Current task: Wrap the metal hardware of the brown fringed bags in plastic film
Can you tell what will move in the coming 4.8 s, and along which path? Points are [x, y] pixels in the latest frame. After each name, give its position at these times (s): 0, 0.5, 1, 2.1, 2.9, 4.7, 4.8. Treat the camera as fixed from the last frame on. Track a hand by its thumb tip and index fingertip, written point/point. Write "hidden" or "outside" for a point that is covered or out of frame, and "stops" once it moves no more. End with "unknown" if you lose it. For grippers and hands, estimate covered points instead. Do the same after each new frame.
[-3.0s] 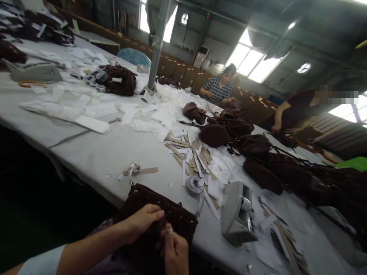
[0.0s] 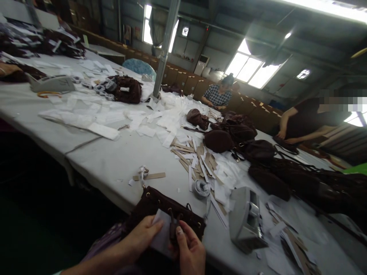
small piece of plastic film: [162, 231] [171, 228] [173, 230] [163, 231] [162, 227] [164, 231] [164, 233]
left hand: [167, 219]/[169, 225] [173, 222]/[173, 224] [175, 230]/[176, 222] [167, 219]/[162, 228] [163, 225]/[170, 224] [168, 233]/[162, 245] [168, 233]/[162, 245]
right hand: [177, 225]/[178, 219] [183, 236]/[180, 235] [182, 238]/[180, 237] [170, 223]/[167, 232] [168, 214]/[168, 231] [271, 237]/[262, 239] [262, 233]/[257, 236]

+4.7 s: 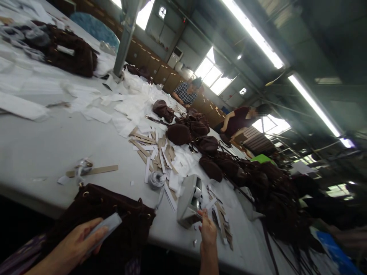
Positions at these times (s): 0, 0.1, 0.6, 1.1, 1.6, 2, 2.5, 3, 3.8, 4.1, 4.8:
brown fringed bag: [106, 225] [106, 226] [106, 227] [108, 224] [106, 219] [105, 218] [106, 218] [107, 220] [113, 225] [115, 228] hidden
piece of clear tape: hidden [199, 211] [196, 226] [165, 230] [116, 223] hidden hidden hidden hidden hidden hidden
left hand: [111, 228]/[103, 241] [111, 227]/[103, 241] [110, 226]/[103, 241] [112, 224]/[105, 238] [109, 230]/[107, 237] [109, 228]/[105, 239] [108, 222]/[108, 236] [106, 230]/[105, 242] unknown
right hand: [205, 209]/[199, 211] [199, 207]/[197, 210] [197, 222]/[194, 225] [164, 232]/[162, 235] [115, 222]/[115, 238] [114, 220]/[116, 240] [116, 223]/[112, 236] [113, 220]/[110, 232] unknown

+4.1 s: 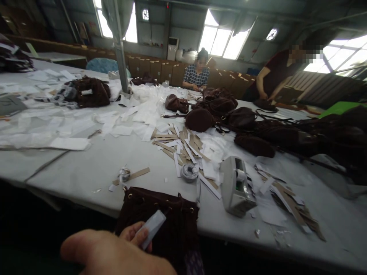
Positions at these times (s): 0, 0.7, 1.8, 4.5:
brown fringed bag: [161, 225] hidden [157, 233] [157, 244]
small piece of plastic film: [152, 227] hidden [151, 229] [156, 237]

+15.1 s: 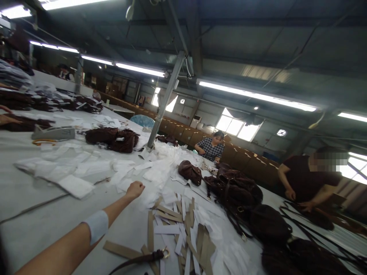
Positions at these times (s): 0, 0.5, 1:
brown fringed bag: [135, 264] outside outside
long strip of plastic film: [150, 191] [150, 198] [143, 264]
left hand: [146, 185]/[144, 186] [140, 217]/[136, 223] outside

